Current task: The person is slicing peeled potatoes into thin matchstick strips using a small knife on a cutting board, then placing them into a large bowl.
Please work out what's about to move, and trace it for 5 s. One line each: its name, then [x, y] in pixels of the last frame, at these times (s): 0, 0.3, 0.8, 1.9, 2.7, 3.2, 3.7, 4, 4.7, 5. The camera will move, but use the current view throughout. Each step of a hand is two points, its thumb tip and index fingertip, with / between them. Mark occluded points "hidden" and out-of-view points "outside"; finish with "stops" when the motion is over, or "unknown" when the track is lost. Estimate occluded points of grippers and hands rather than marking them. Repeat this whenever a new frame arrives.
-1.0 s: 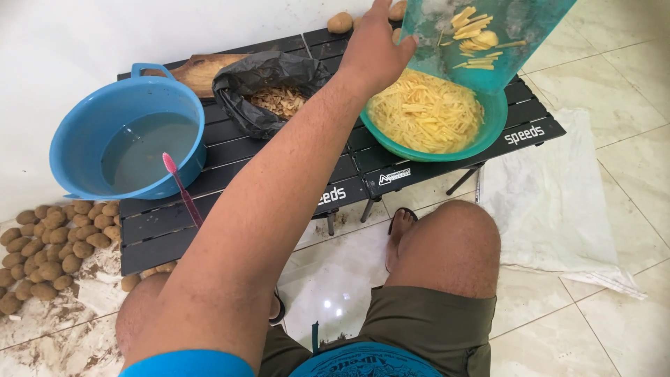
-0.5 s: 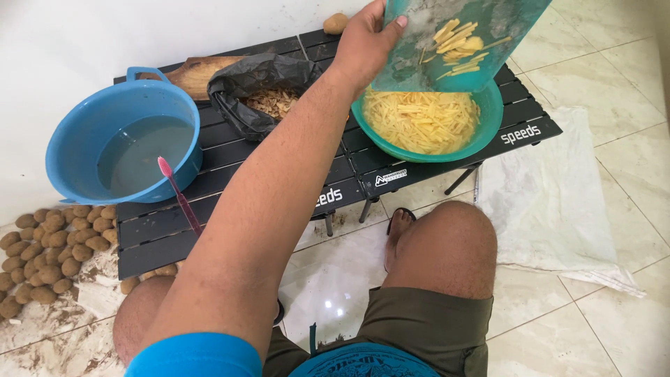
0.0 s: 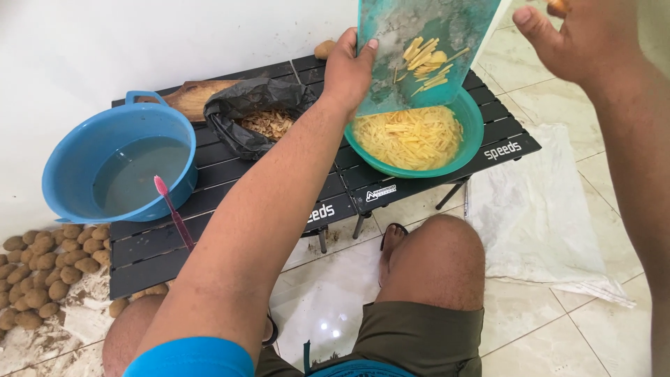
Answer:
teal plastic cutting board: [419, 42] [420, 40] [420, 38] [421, 43] [413, 40] [411, 45] [417, 42] [416, 42] [319, 125] [255, 180]
small knife with orange handle: [555, 7] [475, 20] [461, 33] [497, 45] [497, 38] [505, 37] [469, 66] [437, 85] [479, 102] [496, 108]
right hand: [524, 10]/[541, 17] [506, 19]/[506, 9] [490, 29]/[488, 21] [522, 51]/[518, 42] [517, 42]/[518, 35] [523, 49]/[523, 39] [495, 68]/[486, 57] [464, 73]/[462, 65] [505, 113]/[500, 105] [503, 129]/[497, 124]

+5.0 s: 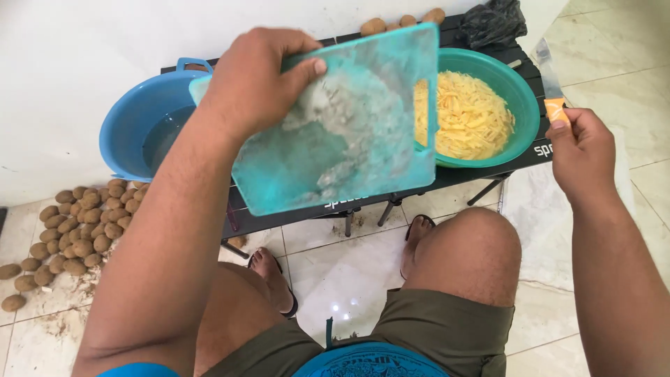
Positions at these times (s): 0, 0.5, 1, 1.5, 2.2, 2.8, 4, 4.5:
teal plastic cutting board: [330, 124] [268, 195] [257, 166] stops
small knife with orange handle: [554, 101] [353, 170] [316, 173] [322, 161] stops
left hand: [315, 68]/[314, 57] [284, 134]/[288, 137] [292, 181]/[292, 154] [306, 221]/[304, 177] [308, 226]/[305, 183] stops
right hand: [559, 124]/[552, 119] [373, 188]/[367, 170] [333, 189]/[330, 172] [403, 113]/[409, 81] [418, 102]/[451, 73] [403, 97]/[427, 73] [410, 118]/[428, 90] [457, 58]/[463, 63]

